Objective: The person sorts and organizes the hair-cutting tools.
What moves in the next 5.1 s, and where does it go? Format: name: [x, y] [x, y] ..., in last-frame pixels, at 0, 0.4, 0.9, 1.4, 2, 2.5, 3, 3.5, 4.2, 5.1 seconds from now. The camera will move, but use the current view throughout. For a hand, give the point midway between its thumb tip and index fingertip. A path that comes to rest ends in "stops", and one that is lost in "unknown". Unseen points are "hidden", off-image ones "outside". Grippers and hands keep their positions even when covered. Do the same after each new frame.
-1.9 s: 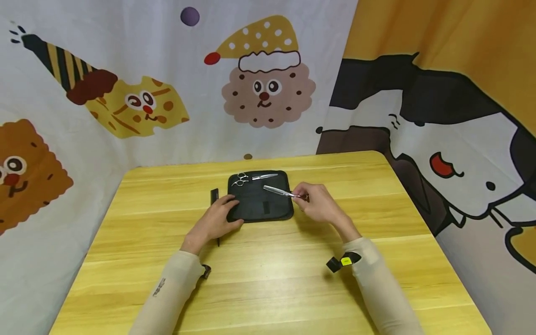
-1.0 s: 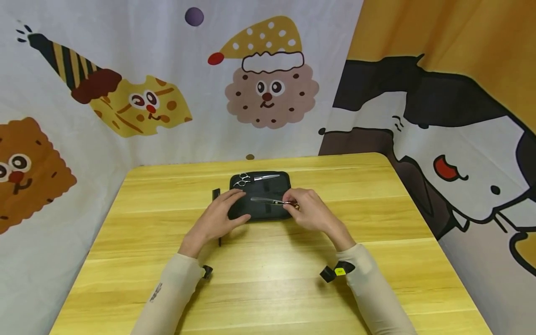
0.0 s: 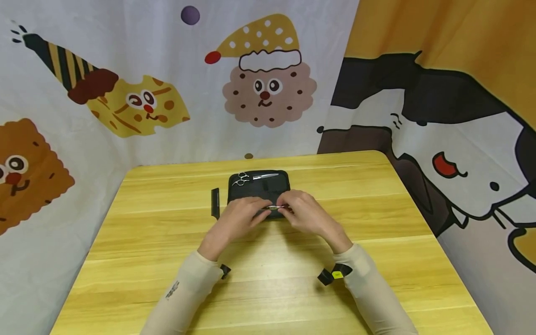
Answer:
silver thinning scissors: [273, 207] [274, 209] [273, 209] [273, 206] [272, 206] [273, 207] [272, 205] [272, 205] [271, 203] [274, 197]
left hand: [272, 209] [272, 212] [270, 211] [265, 204] [262, 201] stops

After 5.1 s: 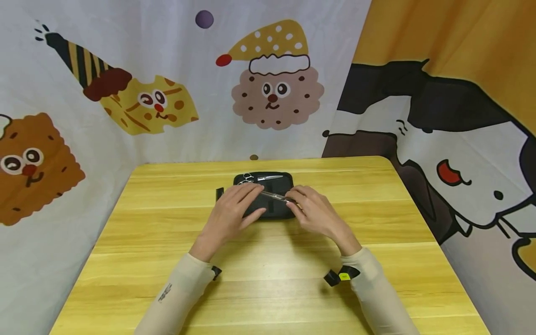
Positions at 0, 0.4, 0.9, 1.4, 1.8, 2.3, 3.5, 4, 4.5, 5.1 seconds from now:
silver thinning scissors: [279, 197] [288, 194] [293, 192] [299, 189] [299, 188] [298, 186] [291, 188] [288, 186] [282, 186] [275, 186]
left hand: [266, 200] [255, 202] [251, 207] [251, 211] stops
right hand: [287, 201] [298, 198] [305, 196] [310, 193] [310, 191] [308, 188] [297, 188] [294, 188] [291, 187] [285, 186]

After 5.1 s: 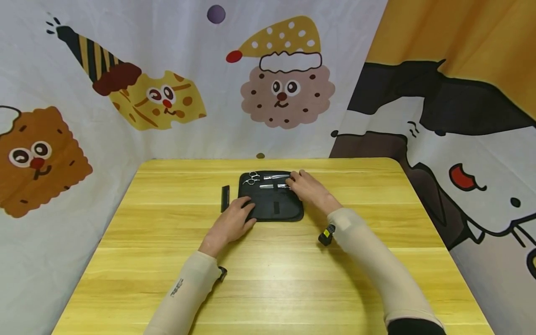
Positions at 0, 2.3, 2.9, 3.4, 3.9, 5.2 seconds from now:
silver thinning scissors: [281, 186] [269, 187] stops
right hand: [292, 186] [278, 185] [288, 189] [293, 203] [294, 209] [294, 210]

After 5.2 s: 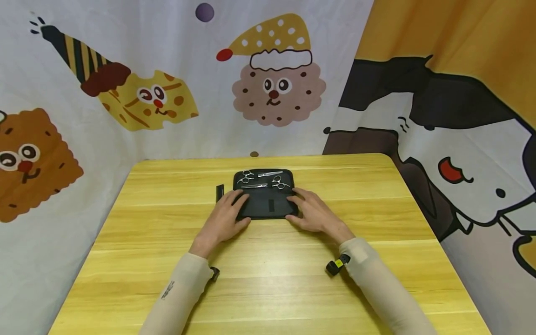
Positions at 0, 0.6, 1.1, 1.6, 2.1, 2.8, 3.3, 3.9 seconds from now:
black tail comb: [219, 195] [219, 195] [221, 206] [216, 207] [214, 206] [212, 207] [210, 202] [231, 195]
left hand: [250, 207] [229, 212] [222, 220] [215, 223] [207, 232] [203, 233] [199, 230] [218, 218]

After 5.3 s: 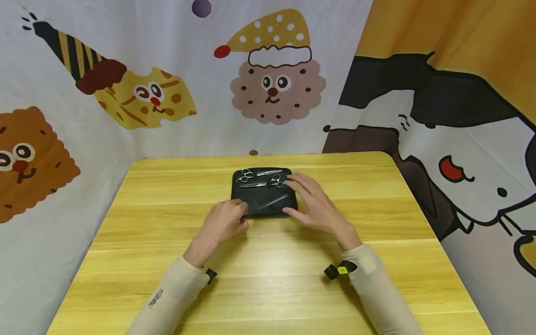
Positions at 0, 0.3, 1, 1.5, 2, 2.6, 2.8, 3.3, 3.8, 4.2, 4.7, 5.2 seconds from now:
left hand: [242, 220] [244, 220] [247, 221] [246, 220] [256, 210] [255, 202] [255, 202] [258, 204] [255, 205] [254, 205] [251, 205] [235, 203]
right hand: [286, 197] [280, 205] [279, 210] [279, 211] [284, 209] [284, 209] [284, 211] [286, 211] [286, 211] [285, 211] [283, 206] [285, 194]

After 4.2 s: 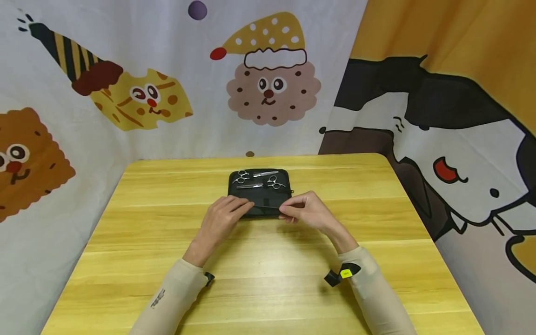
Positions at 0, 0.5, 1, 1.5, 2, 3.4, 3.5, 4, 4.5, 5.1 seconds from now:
black tail comb: [261, 207] [260, 206] [252, 206] [244, 204] [239, 205] [233, 208] [233, 208] [234, 209] [236, 210] [238, 208]
left hand: [250, 206] [247, 206] [231, 204] [222, 205] [220, 207] [217, 211] [217, 212] [217, 213] [220, 213] [220, 208]
right hand: [281, 212] [279, 207] [281, 195] [286, 198] [285, 203] stops

